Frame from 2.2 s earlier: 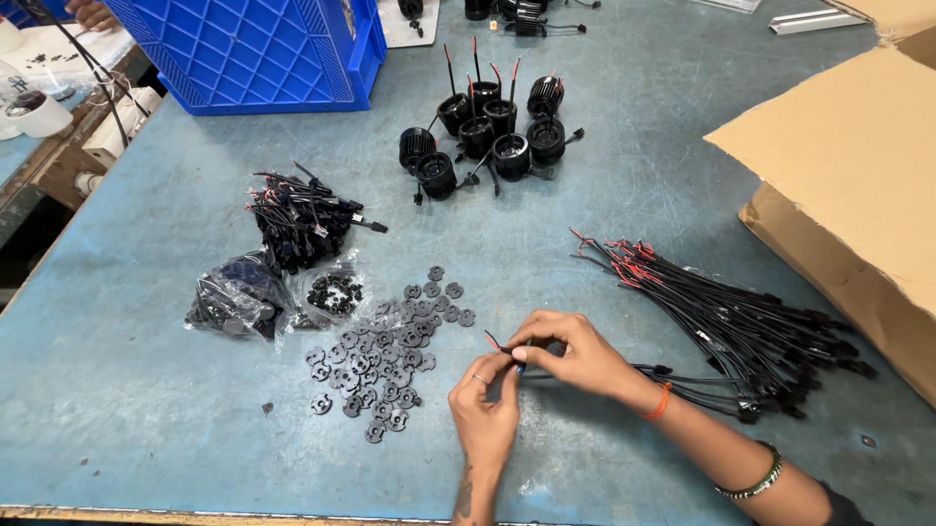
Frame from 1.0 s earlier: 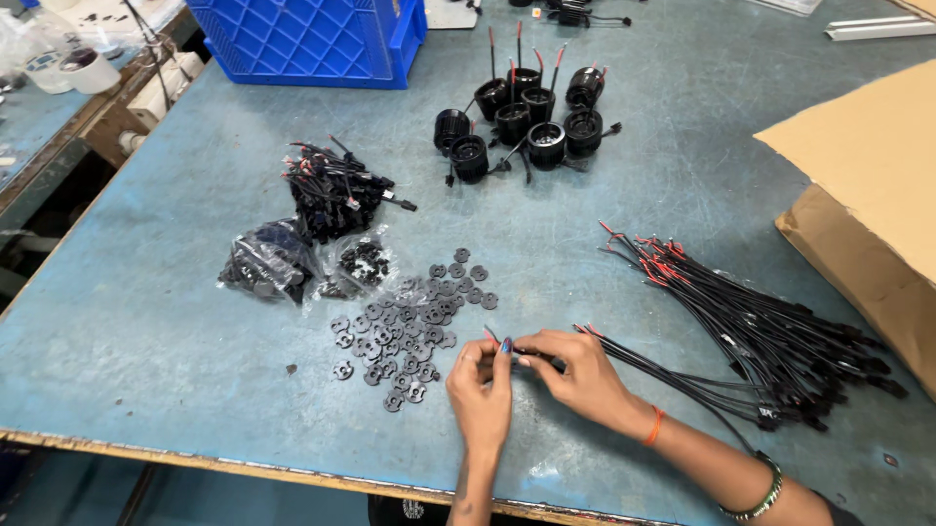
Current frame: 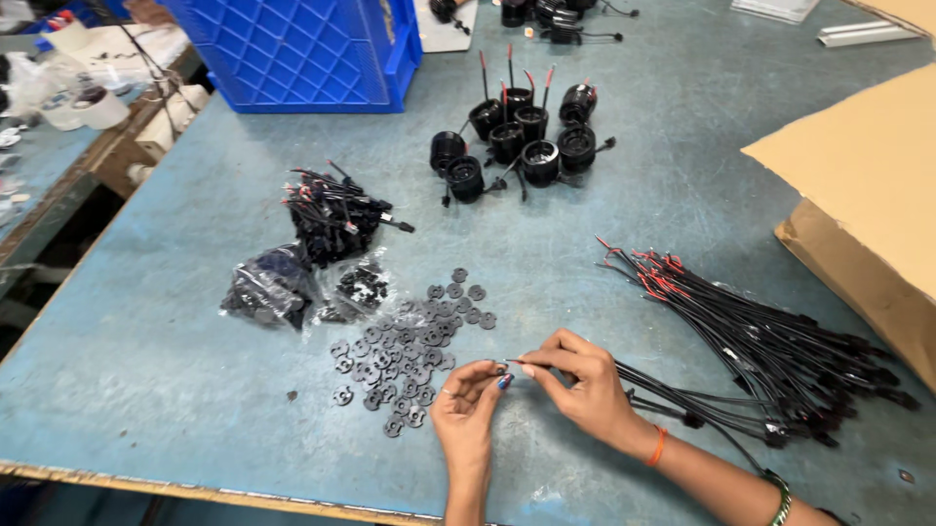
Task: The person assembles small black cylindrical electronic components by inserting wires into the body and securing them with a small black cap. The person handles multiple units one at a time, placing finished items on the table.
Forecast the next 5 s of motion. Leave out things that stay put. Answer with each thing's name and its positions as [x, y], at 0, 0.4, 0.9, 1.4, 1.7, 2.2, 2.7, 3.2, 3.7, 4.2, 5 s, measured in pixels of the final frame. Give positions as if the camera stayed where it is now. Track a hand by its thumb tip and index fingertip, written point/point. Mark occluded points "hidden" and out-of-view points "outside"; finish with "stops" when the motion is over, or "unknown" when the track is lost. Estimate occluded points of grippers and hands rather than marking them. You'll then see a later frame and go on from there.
black slotted disc cap: [630, 396] [632, 390] [641, 392] [644, 384] [643, 383] [635, 384] [633, 376] [634, 375] [625, 371] [627, 383] hidden
small black grommet: [502, 371] [511, 369] [509, 370] [511, 369] [514, 370] [513, 371] [512, 376] [515, 374] [521, 379] [519, 387] [535, 382]
left hand: [499, 382]/[490, 365] [504, 382]/[501, 364] [504, 381]/[500, 363] [503, 380]/[503, 364] [509, 384]/[509, 366] [506, 383]/[505, 369] [506, 384]/[490, 350] [501, 376]/[510, 380] [495, 376]/[500, 387] [504, 374]/[502, 405] [481, 373]/[497, 392]
right hand: [530, 368]/[525, 359] [532, 367]/[531, 358] [530, 370]/[526, 361] [530, 375]/[527, 364] [534, 376]/[525, 363] [533, 371]/[522, 354] [528, 381]/[518, 366] [525, 384]/[522, 369] [524, 389]/[525, 373] [521, 399]/[520, 380] [537, 393]/[535, 374]

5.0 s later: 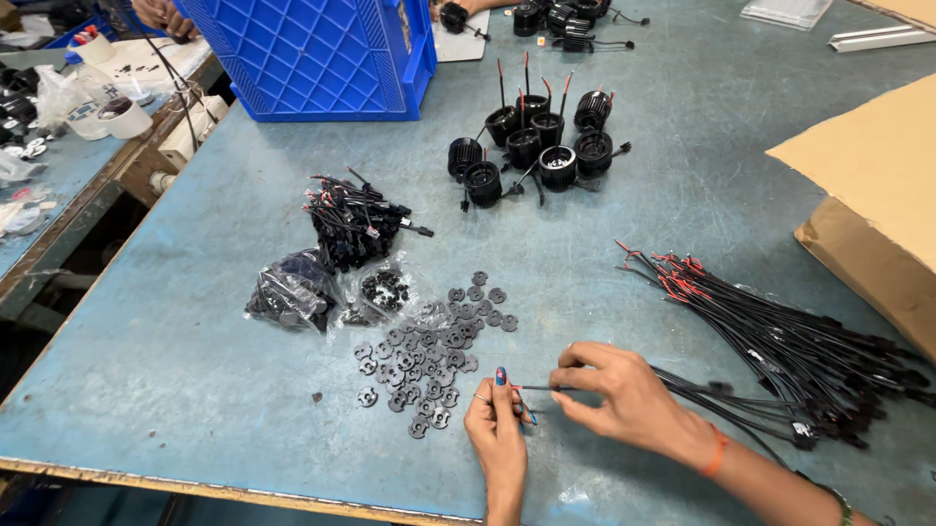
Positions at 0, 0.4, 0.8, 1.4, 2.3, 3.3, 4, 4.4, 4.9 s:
black cable with red wire tip: [617, 389] [618, 405] [607, 426] [611, 430] [613, 436] stops
black cable with red wire tip: hidden hidden hidden hidden [690, 355] [685, 374] stops
small black grommet: [557, 389] [582, 394] [588, 412] [593, 421] [596, 428] stops
small bunch of black cables: [708, 397] [708, 397] [708, 397] [784, 350] hidden hidden hidden hidden hidden
left hand: [501, 380]/[518, 400] [502, 378]/[517, 398] [509, 373]/[515, 391] [528, 383]/[520, 385] [523, 385]/[518, 380] [469, 337]/[461, 321] [473, 331]/[467, 322] [473, 331]/[466, 317] [478, 327]/[470, 314]
right hand: [561, 400]/[557, 380] [582, 406]/[587, 390] [619, 399]/[616, 362] [700, 323]/[691, 301] [624, 347]/[608, 331] [616, 359]/[593, 342] [602, 365]/[593, 354] stops

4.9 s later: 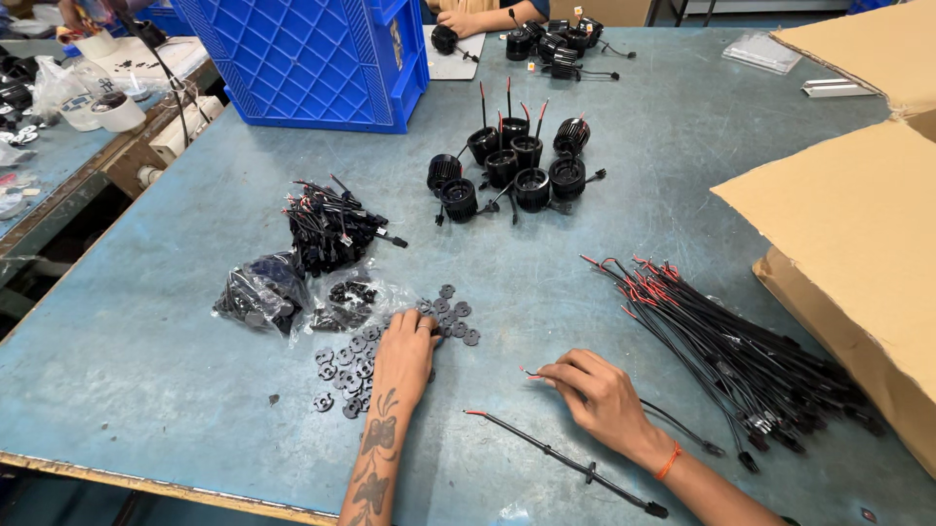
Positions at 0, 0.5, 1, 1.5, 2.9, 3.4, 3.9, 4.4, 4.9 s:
black cable with red wire tip: [626, 394] [627, 393] [632, 395] [633, 395] [632, 383] [630, 389] [623, 383] [595, 438] [609, 417]
black slotted disc cap: hidden hidden [439, 334] [522, 357] [541, 359] stops
left hand: [439, 338]/[432, 325] [439, 342]/[431, 325] [441, 336]/[432, 326] [521, 368]/[518, 355] [536, 374]/[538, 349] [527, 367]/[537, 361] [530, 369]/[536, 365] stops
right hand: [550, 383]/[543, 374] [550, 382]/[544, 374] [554, 377]/[549, 371] [554, 371]/[554, 367] [552, 370]/[553, 363] [555, 371]/[551, 361] [553, 368]/[545, 352] [558, 375]/[548, 363] [555, 372]/[555, 353]

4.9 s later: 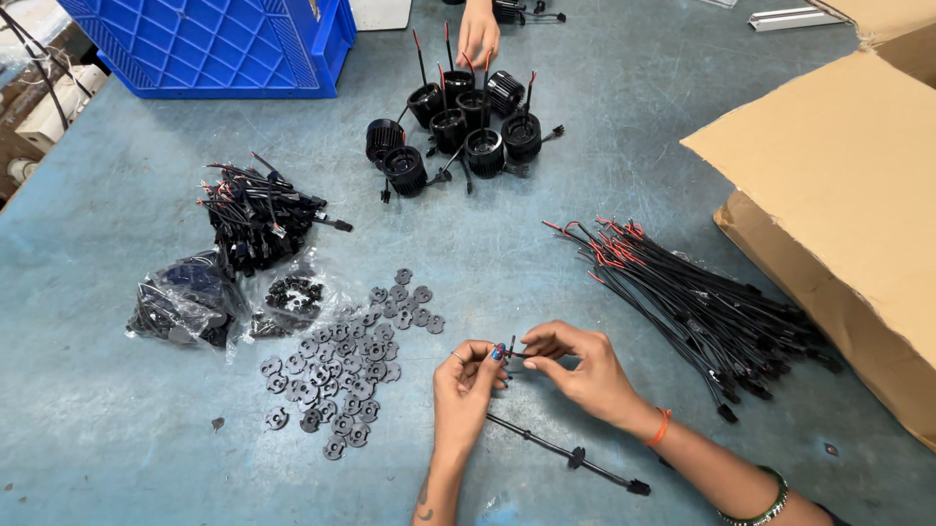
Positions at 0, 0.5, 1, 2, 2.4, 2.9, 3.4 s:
black cable with red wire tip: [588, 402] [589, 406] [588, 401] [595, 401] [602, 406] [603, 411] [583, 422]
black slotted disc cap: [510, 352] [509, 357] [514, 360] [521, 359] [530, 359] [525, 360] [516, 358]
right hand: [528, 361]/[527, 341] [528, 356]/[522, 354] [522, 371]/[512, 344] [532, 372]/[520, 342] [547, 348]/[534, 330] [540, 363]/[528, 352] [531, 361]/[519, 346]

